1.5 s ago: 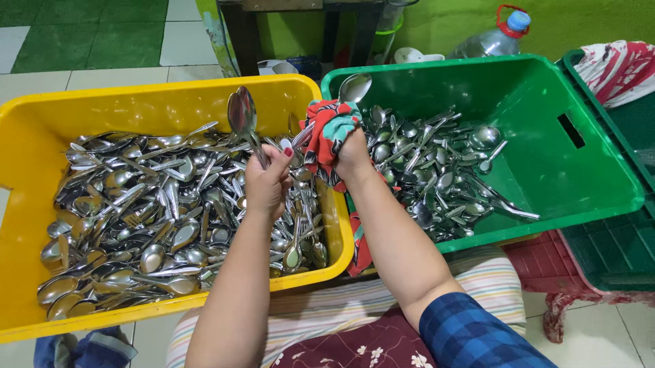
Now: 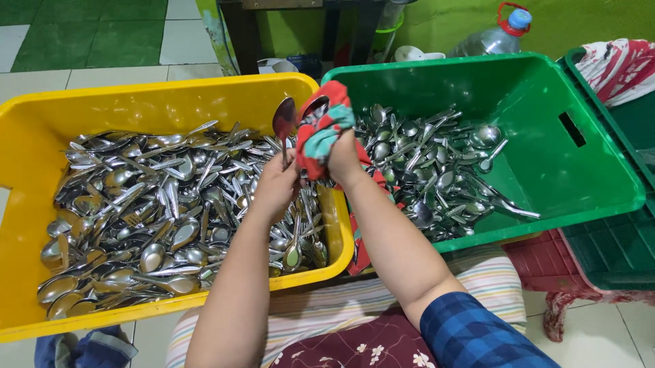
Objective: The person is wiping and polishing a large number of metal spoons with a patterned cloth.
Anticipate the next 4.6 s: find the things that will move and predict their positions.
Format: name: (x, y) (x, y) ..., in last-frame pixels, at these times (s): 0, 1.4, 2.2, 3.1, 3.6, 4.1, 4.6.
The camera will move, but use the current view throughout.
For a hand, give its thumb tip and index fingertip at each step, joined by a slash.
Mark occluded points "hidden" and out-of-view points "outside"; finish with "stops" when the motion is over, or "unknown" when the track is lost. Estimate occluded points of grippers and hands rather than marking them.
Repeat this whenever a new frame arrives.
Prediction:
red and teal floral cloth: (324, 133) (334, 124) (315, 155) (314, 143) (324, 132) (309, 143) (316, 135)
metal spoon: (310, 123) (309, 145) (292, 119) (327, 96) (343, 73) hidden hidden
metal spoon: (283, 138) (278, 138) (250, 133) (247, 135) (255, 134) (294, 164) (302, 153)
left hand: (300, 157)/(309, 157) (297, 158)/(307, 167) (273, 159)/(273, 157) (289, 143)/(273, 159) (272, 148)/(275, 162) (304, 167)/(308, 180) (294, 167)/(308, 158)
right hand: (348, 114)/(322, 116) (333, 116)/(328, 112) (310, 123)/(305, 125) (319, 115)/(295, 117) (324, 108)/(338, 128) (327, 119)/(304, 120) (317, 119)/(307, 116)

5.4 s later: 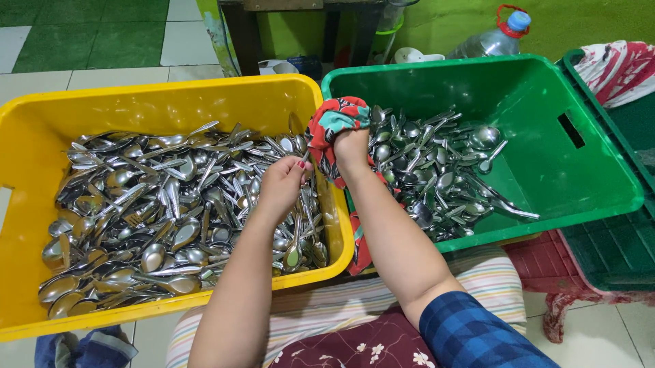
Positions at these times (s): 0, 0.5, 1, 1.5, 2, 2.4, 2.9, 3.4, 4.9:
red and teal floral cloth: (334, 125) (319, 143) (331, 130) (326, 133) (313, 149) (334, 129) (304, 180) (310, 185) (378, 144)
metal spoon: (308, 153) (301, 122) (332, 111) (331, 105) (320, 90) hidden hidden hidden hidden
left hand: (299, 165)/(312, 168) (290, 162)/(299, 165) (291, 153)/(294, 156) (285, 145)/(281, 159) (282, 142)/(277, 156) (280, 139)/(286, 146) (236, 135)/(274, 127) (260, 149)/(269, 122) (326, 146)/(305, 51)
right hand: (335, 113)/(324, 117) (311, 136)/(306, 120) (324, 106)/(326, 123) (315, 107)/(327, 122) (312, 121)/(302, 116) (322, 104)/(318, 128) (259, 196)/(261, 183) (295, 255)/(270, 242) (479, 76)/(506, 45)

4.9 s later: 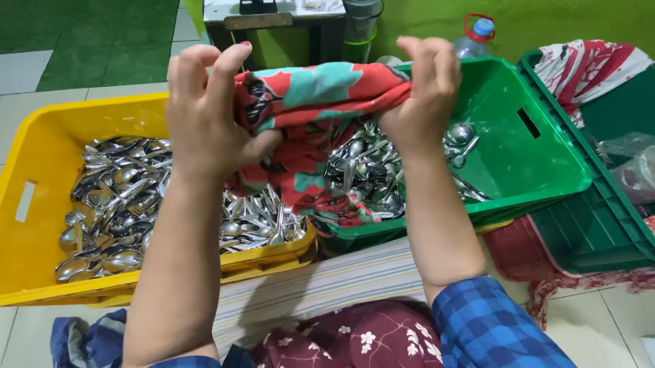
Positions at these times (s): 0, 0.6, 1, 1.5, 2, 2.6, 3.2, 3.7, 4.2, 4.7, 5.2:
red and teal floral cloth: (312, 123) (288, 159) (296, 162) (321, 143) (337, 142) (350, 105) (315, 128) (312, 139) (311, 129) stops
left hand: (273, 126)/(243, 50) (232, 110)/(243, 105) (282, 129)/(283, 115) (318, 181)/(324, 163) (330, 191)/(298, 137) (364, 170)/(340, 138) (281, 150)/(280, 153) (242, 158)/(241, 157) (250, 179)/(252, 176) (248, 185)/(235, 177) (277, 167)/(286, 163)
right hand: (388, 68)/(400, 43) (366, 118)/(360, 119) (312, 167)/(308, 155) (331, 145)/(336, 127) (338, 165)/(341, 116) (325, 129)/(345, 103) (300, 135)/(308, 124) (299, 148)/(307, 138) (295, 139)/(308, 119) stops

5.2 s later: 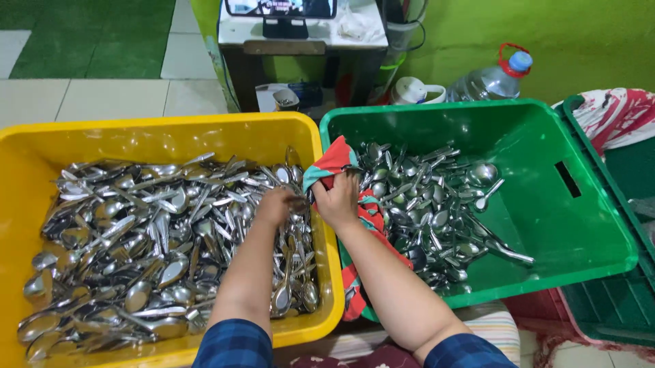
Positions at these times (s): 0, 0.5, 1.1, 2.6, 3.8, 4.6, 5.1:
left hand: (285, 202)/(295, 197) (292, 202)/(295, 188) (298, 205)/(296, 197) (296, 200)/(303, 190) (292, 219)/(303, 216) (281, 189)/(285, 187) (257, 213)/(247, 210)

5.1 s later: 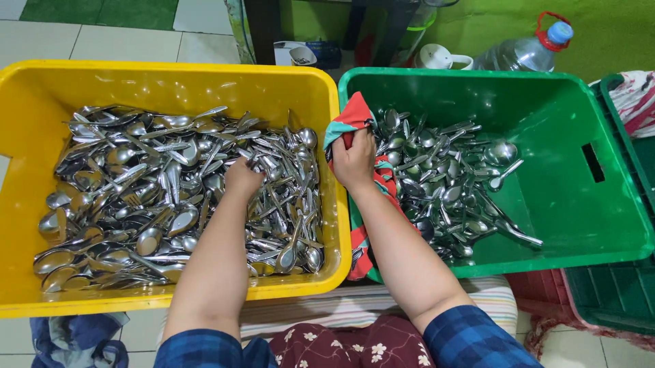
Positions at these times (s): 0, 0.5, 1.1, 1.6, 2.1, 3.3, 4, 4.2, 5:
bunch of metal spoons: hidden hidden hidden hidden hidden (312, 180) (304, 158) (289, 153) (285, 179)
left hand: (266, 173)/(256, 169) (242, 177)/(236, 186) (256, 212)/(252, 205) (288, 172)/(294, 162) (303, 160)/(306, 154) (304, 188)/(307, 179) (301, 162)/(300, 151) (296, 141)/(286, 135) (290, 151)/(286, 145)

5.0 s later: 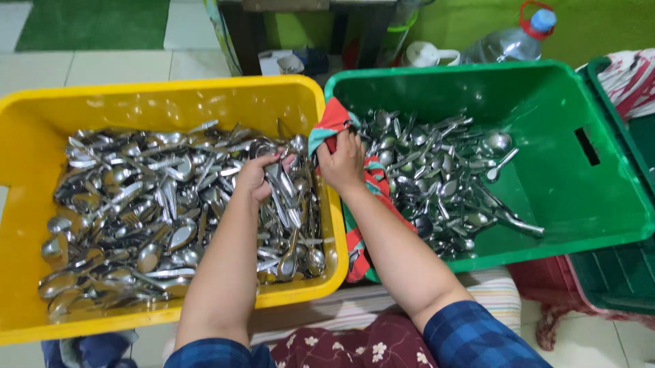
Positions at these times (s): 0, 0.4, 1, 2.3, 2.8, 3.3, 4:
bunch of metal spoons: (278, 184) (257, 188) hidden hidden hidden hidden hidden
left hand: (281, 157)/(277, 151) (257, 156)/(252, 153) (282, 178)/(285, 175) (294, 179)/(290, 167) (308, 207)/(310, 196) (306, 158)/(301, 152) (297, 208)/(299, 194)

